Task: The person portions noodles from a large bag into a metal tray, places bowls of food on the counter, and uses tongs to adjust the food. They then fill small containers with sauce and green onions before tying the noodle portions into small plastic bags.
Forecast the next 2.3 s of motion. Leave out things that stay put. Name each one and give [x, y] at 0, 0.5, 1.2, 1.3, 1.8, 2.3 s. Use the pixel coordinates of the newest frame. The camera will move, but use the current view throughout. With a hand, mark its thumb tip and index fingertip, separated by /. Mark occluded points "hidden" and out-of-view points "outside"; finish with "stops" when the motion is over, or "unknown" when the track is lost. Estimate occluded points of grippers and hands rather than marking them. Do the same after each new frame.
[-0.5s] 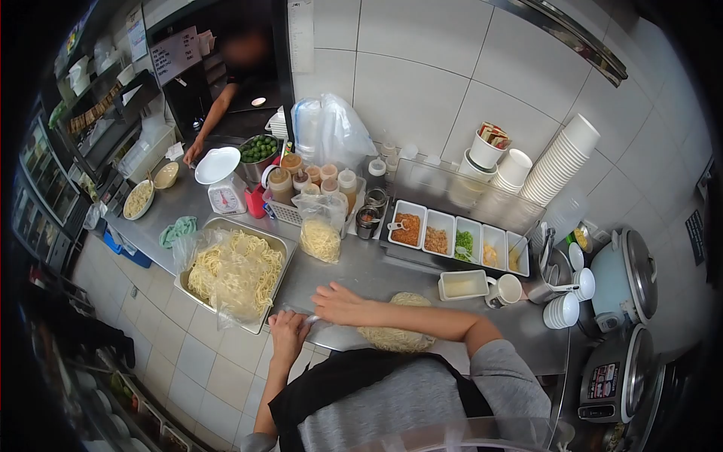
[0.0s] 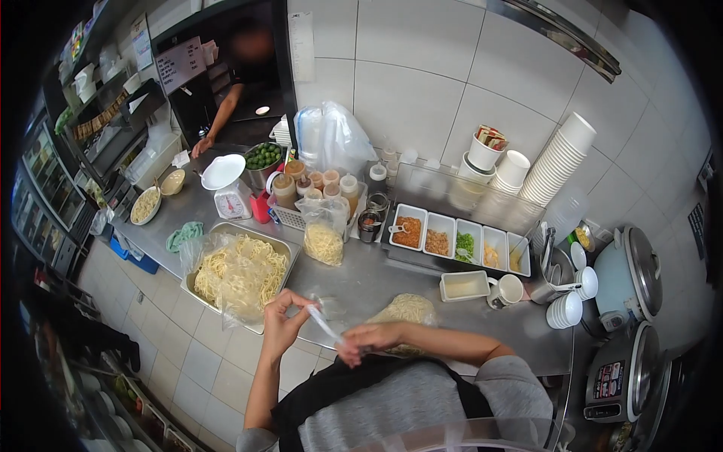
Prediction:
small clear plastic bag: [324, 323] [350, 350] [272, 363] [250, 365] [150, 395] [137, 362]
left hand: [317, 314]/[315, 310] [349, 364]/[347, 360] [275, 375]/[273, 371] [253, 376]/[253, 373] [158, 403]/[157, 400] [137, 360]/[142, 356]
right hand: [348, 341]/[349, 353] [341, 341]/[350, 340] [281, 382]/[273, 375] [256, 383]/[251, 377] [156, 401]/[151, 394] [130, 355]/[126, 353]

